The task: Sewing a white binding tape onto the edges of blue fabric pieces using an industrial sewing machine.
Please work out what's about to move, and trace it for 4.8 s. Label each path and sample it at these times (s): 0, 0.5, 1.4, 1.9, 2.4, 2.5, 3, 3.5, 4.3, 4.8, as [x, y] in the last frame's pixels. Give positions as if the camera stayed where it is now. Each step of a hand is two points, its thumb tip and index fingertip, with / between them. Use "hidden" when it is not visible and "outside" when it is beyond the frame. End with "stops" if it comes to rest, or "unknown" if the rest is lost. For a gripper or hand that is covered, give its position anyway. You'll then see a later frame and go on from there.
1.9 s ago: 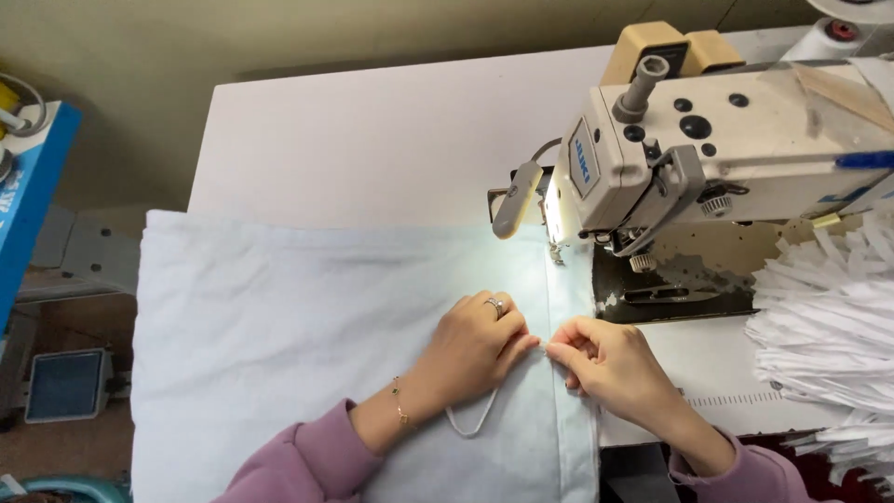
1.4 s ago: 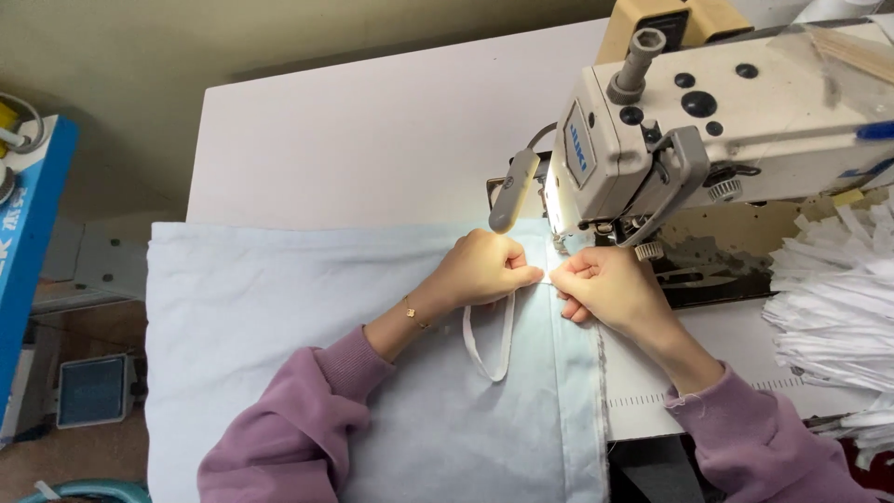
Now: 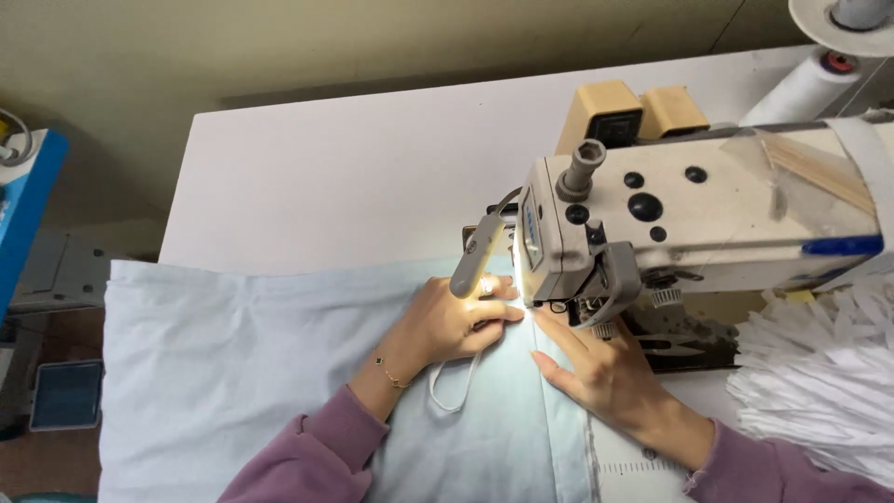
light blue quilted fabric cover: [328, 370] [320, 363] [362, 421] [382, 387] [305, 278] [307, 284] [292, 310] [298, 303] [301, 296] [345, 322]
short white tape loop: [458, 386] [453, 371] [451, 356] [435, 314] [444, 144] [445, 149] [453, 199] [447, 178] [457, 168] [457, 168]
left hand: [495, 316]/[516, 316] [492, 307]/[511, 310] [498, 286]/[510, 271] [484, 223]/[469, 212] [482, 88]/[468, 78] [489, 90]/[471, 81] [505, 143]/[485, 129] [494, 120]/[476, 106] [496, 112]/[468, 101] [156, 370]/[141, 404]
right hand: [536, 358]/[541, 312] [534, 344]/[535, 306] [557, 330]/[559, 321] [616, 357]/[620, 307] [538, 434]/[526, 400] [529, 453]/[506, 430] [559, 464]/[547, 418] [533, 426]/[530, 383] [534, 432]/[527, 386] [539, 439]/[527, 393]

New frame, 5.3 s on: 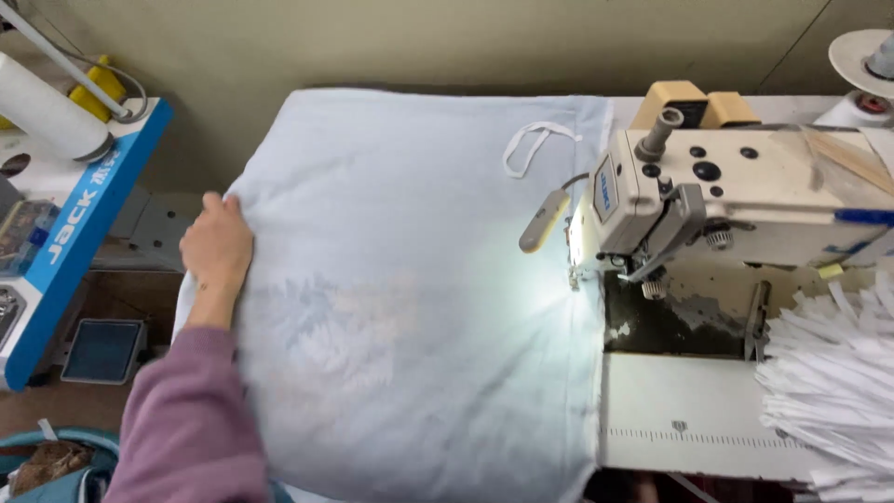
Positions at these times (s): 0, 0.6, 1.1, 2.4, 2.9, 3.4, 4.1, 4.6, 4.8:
light blue quilted fabric cover: [398, 300] [384, 344] [403, 385] [397, 458] [394, 455] [396, 489] outside [403, 500] [403, 500]
left hand: [233, 202]/[221, 217] outside [139, 289]/[125, 302] outside outside outside outside outside outside
right hand: outside/[614, 460] outside outside unknown

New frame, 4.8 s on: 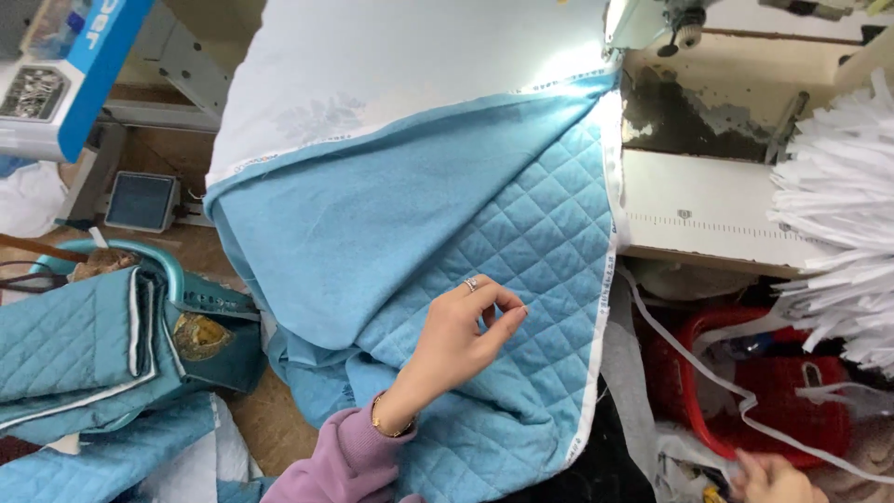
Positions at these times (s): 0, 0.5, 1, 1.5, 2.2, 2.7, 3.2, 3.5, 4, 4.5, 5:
light blue quilted fabric cover: [419, 224] [428, 209] [417, 211] [404, 205] [366, 238] [352, 252] [364, 252] [361, 257] [361, 250] [374, 233] [391, 254]
left hand: [518, 310]/[515, 314] [211, 210]/[201, 180] [199, 205]/[206, 191] [152, 205]/[169, 209] [123, 227]/[142, 231] [111, 239]/[134, 241] [108, 244]/[131, 253] [101, 246]/[127, 259] [96, 241]/[124, 257] stops
right hand: [728, 432]/[729, 453] [595, 342]/[586, 331] [322, 154]/[318, 152] [306, 166]/[295, 133] [236, 177]/[235, 174] [202, 195]/[209, 198] [170, 197]/[172, 199] [149, 204]/[146, 201] [217, 211]/[205, 204] [183, 155]/[192, 161] [252, 194]/[243, 190]

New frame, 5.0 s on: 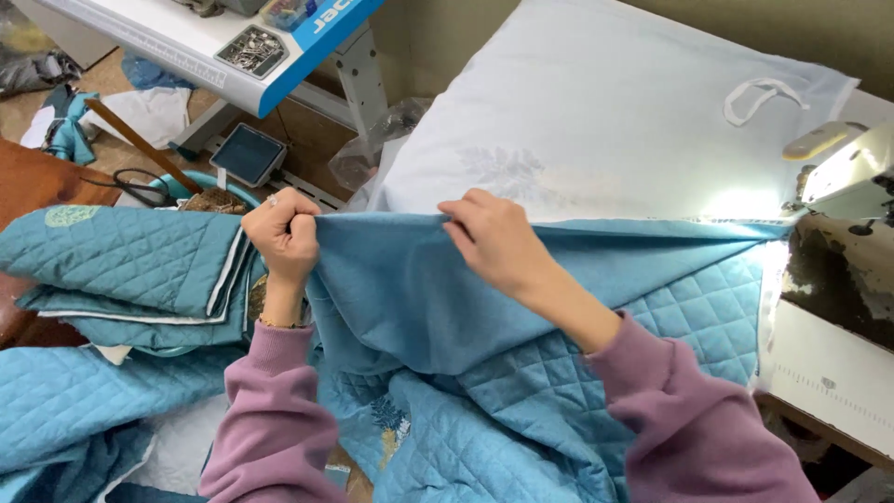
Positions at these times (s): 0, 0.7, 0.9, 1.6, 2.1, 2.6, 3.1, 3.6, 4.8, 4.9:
light blue quilted fabric cover: [517, 307] [557, 267] [557, 267] [557, 267] [557, 267] [557, 267] [557, 267] [557, 267] [568, 276] [581, 287]
long white binding tape: hidden outside outside [741, 433] [731, 488] [686, 482] [689, 494] [679, 478] [694, 487] outside
left hand: [304, 207]/[322, 225] [541, 311]/[559, 296] outside/[732, 444] [768, 460]/[774, 483] outside outside outside outside outside outside
right hand: [453, 219]/[446, 213] outside unknown

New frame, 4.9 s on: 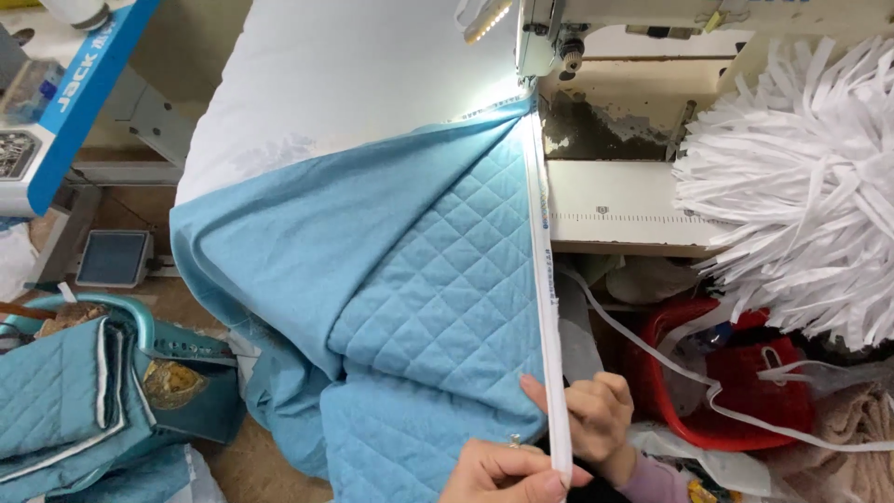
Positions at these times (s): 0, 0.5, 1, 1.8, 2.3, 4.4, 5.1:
light blue quilted fabric cover: [370, 224] [367, 219] [372, 220] [371, 225] [380, 220] [363, 165] [344, 148]
long white binding tape: [552, 349] [545, 341] [540, 326] [539, 320] [546, 338] hidden hidden
left hand: [565, 475]/[582, 469] [562, 479]/[575, 486] [306, 184]/[281, 141] [459, 437]/[437, 393] [526, 410]/[502, 430] [517, 93]/[512, 78] [516, 14]/[498, 5]
right hand: [551, 401]/[526, 374] [537, 409]/[530, 400] [524, 412]/[528, 402] [532, 403]/[527, 394] [542, 405]/[553, 393] unknown

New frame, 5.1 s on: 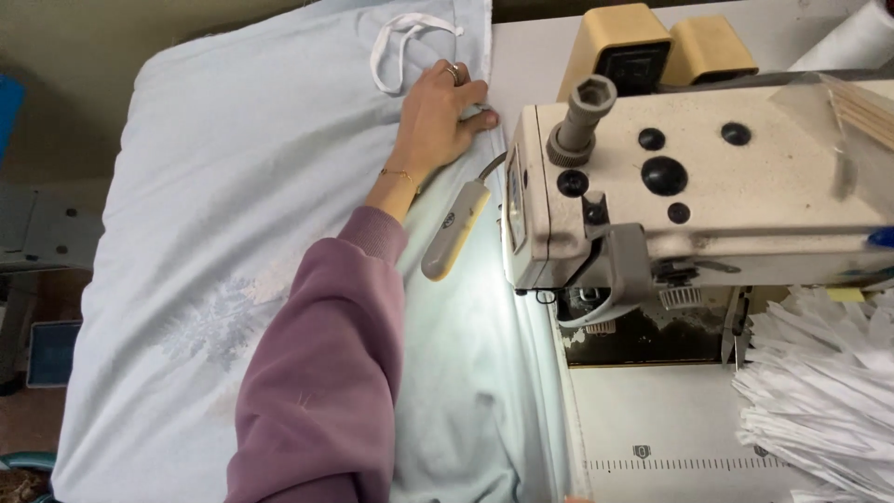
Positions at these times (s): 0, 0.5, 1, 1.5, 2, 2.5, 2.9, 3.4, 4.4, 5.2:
light blue quilted fabric cover: [293, 279] [290, 238] [318, 279] [293, 246] [358, 218] [322, 226] [338, 238] [323, 228] [325, 235] [332, 280]
left hand: [499, 117]/[473, 108] [477, 50]/[455, 46] [202, 196]/[105, 183] [93, 225]/[91, 253] [165, 91]/[155, 119] [135, 141]/[131, 169] [136, 108]/[136, 139] [150, 93]/[145, 119] [148, 96]/[148, 124] [159, 135]/[153, 121]

